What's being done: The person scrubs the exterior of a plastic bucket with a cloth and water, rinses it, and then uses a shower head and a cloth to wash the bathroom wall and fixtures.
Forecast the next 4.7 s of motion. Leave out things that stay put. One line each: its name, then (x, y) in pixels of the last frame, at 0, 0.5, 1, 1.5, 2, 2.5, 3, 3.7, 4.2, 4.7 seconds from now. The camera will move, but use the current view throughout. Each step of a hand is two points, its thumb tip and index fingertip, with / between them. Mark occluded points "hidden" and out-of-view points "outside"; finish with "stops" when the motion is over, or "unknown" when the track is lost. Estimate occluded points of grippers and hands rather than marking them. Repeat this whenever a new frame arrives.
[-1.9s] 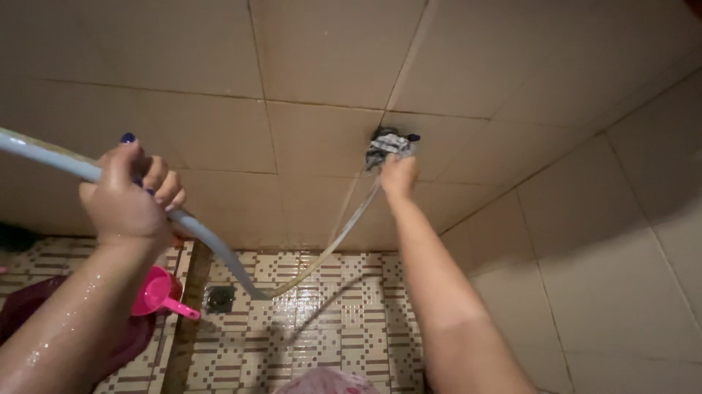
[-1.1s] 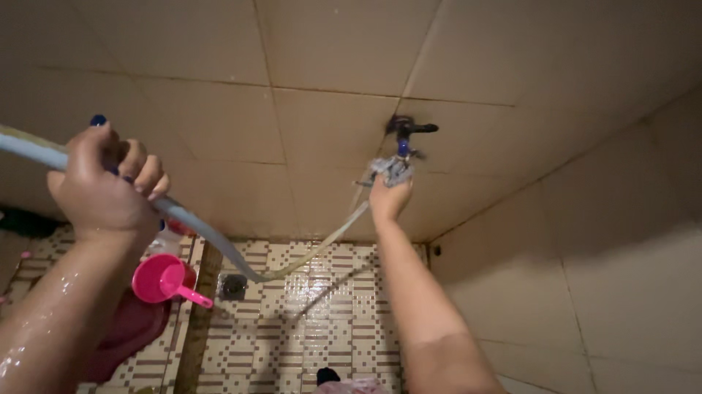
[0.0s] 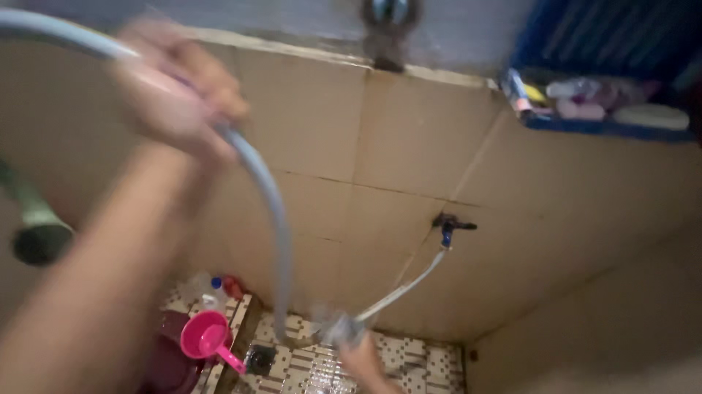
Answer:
green shower head with hose: (27, 213) (134, 113) (157, 113) (255, 89) (295, 122) (294, 196) (274, 144) (257, 124) (247, 106) (236, 120)
grey checkered cloth: (341, 329) (297, 192) (335, 269) (307, 115) (341, 130) (318, 141) (291, 164) (388, 215) (434, 268) (374, 209)
black tap handle: (458, 225) (458, 225) (458, 225) (458, 225) (458, 225) (458, 225) (458, 225) (458, 225) (445, 219) (446, 225)
left hand: (182, 49)/(194, 92) (352, 259)/(362, 248) (231, 125)/(259, 146) (269, 188)/(297, 188) (266, 111)/(291, 155) (289, 153)/(309, 174) (234, 147)/(285, 148) (207, 98)/(253, 149) (217, 90)/(245, 135) (227, 107)/(242, 139)
right hand: (339, 308)/(330, 312) (301, 206)/(310, 188) (335, 259)/(330, 247) (274, 132)/(299, 131) (355, 80)/(348, 78) (305, 119)/(303, 93) (301, 92)/(288, 100) (406, 187)/(425, 164) (444, 246)/(458, 228) (405, 188)/(385, 188)

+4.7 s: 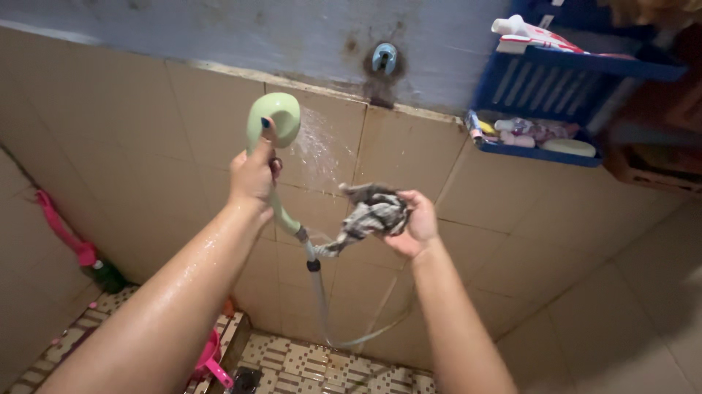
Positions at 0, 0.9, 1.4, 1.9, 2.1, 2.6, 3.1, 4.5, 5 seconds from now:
green shower head with hose: (271, 134) (310, 160) (308, 233) (310, 141) (283, 133) (241, 106) (187, 87) (328, 163) (324, 191)
grey checkered cloth: (371, 213) (360, 170) (329, 138) (319, 175) (302, 226) (318, 211) (345, 250) (368, 257) (331, 168)
left hand: (267, 122)/(272, 149) (289, 127)/(322, 146) (312, 164)/(331, 163) (268, 123)/(310, 137) (264, 96)/(289, 113) (297, 136)/(311, 159) (292, 132)/(302, 141) (329, 132)/(332, 144) (313, 161)/(333, 182)
right hand: (397, 197)/(380, 197) (368, 147)/(355, 155) (312, 142)/(321, 126) (324, 170)/(327, 144) (306, 227)/(308, 199) (298, 214)/(313, 199) (331, 247)/(340, 243) (327, 211)/(339, 208) (322, 140)/(320, 145)

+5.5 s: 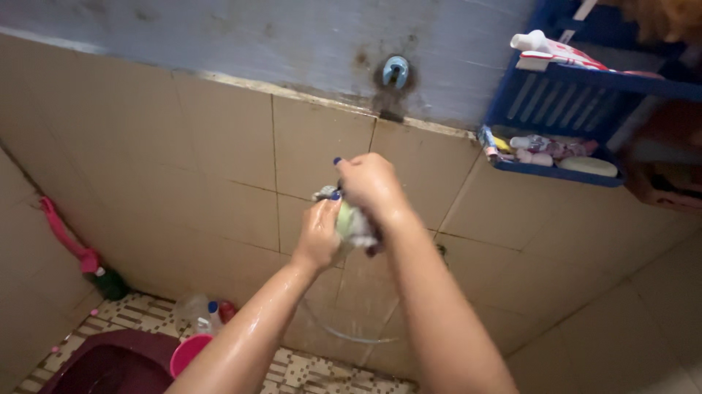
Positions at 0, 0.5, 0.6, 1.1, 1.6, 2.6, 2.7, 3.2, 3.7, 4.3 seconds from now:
green shower head with hose: (346, 219) (359, 218) (362, 210) (352, 191) (369, 205) (324, 199) (321, 198) (302, 164) (285, 156) (260, 182)
grey checkered cloth: (358, 221) (375, 229) (380, 223) (384, 170) (362, 253) (342, 283) (341, 290) (345, 276) (351, 346) outside
left hand: (336, 207)/(339, 198) (344, 196)/(357, 199) (340, 186)/(353, 186) (342, 176)/(362, 177) (363, 181)/(361, 185) (330, 169)/(325, 163) (319, 152)/(311, 149) (353, 205)/(353, 205) (355, 218)/(355, 220) (329, 208)/(334, 221)
right hand: (339, 161)/(338, 169) (370, 166)/(365, 178) (377, 166)/(371, 173) (369, 178)/(380, 157) (349, 244)/(363, 231) (359, 261)/(346, 257) (357, 264)/(343, 260) (359, 266)/(347, 267) (364, 317)/(351, 323) (391, 383)/(383, 387)

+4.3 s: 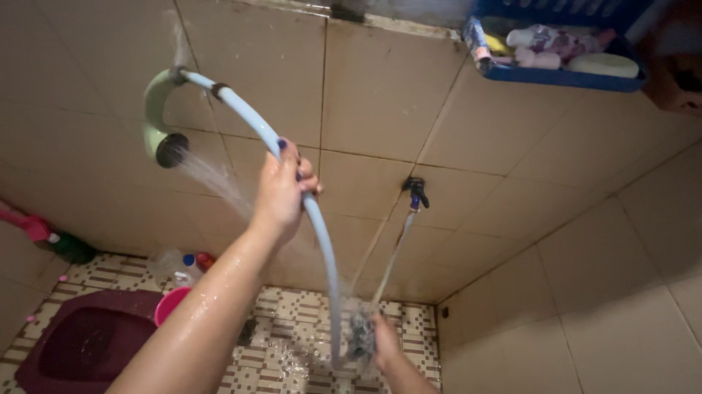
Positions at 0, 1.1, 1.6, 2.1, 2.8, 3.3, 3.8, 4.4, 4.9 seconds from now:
green shower head with hose: (160, 115) outside outside outside (358, 98) stops
grey checkered cloth: (360, 335) (326, 12) outside (348, 106) (325, 161) (363, 185) (397, 195) (415, 193) (411, 187)
left hand: (285, 145)/(294, 160) outside unknown
right hand: (375, 314)/(368, 318) (317, 24)/outside outside (343, 80)/(349, 79) (309, 181)/(309, 165) (374, 159)/(370, 157) (396, 202)/(404, 189) (416, 182)/(423, 185) (416, 198)/(417, 178)

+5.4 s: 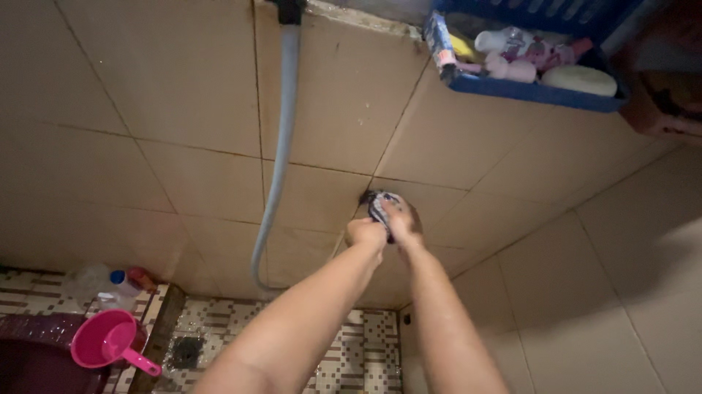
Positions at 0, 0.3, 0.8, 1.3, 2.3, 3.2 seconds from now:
green shower head with hose: (287, 109) (287, 109) (287, 109) (287, 109) (260, 85) (255, 78)
grey checkered cloth: (382, 208) (376, 210) (364, 190) (342, 170) (308, 141) (355, 145)
left hand: (378, 227)/(380, 229) (377, 219)/(369, 219) (368, 216)/(357, 218) (303, 179)/(273, 143) (265, 160)/(260, 135) (257, 158)/(250, 115)
right hand: (385, 204)/(390, 201) (386, 220)/(384, 210) (375, 199)/(363, 179) (361, 169)/(357, 154) (323, 139)/(319, 123) (363, 158)/(366, 144)

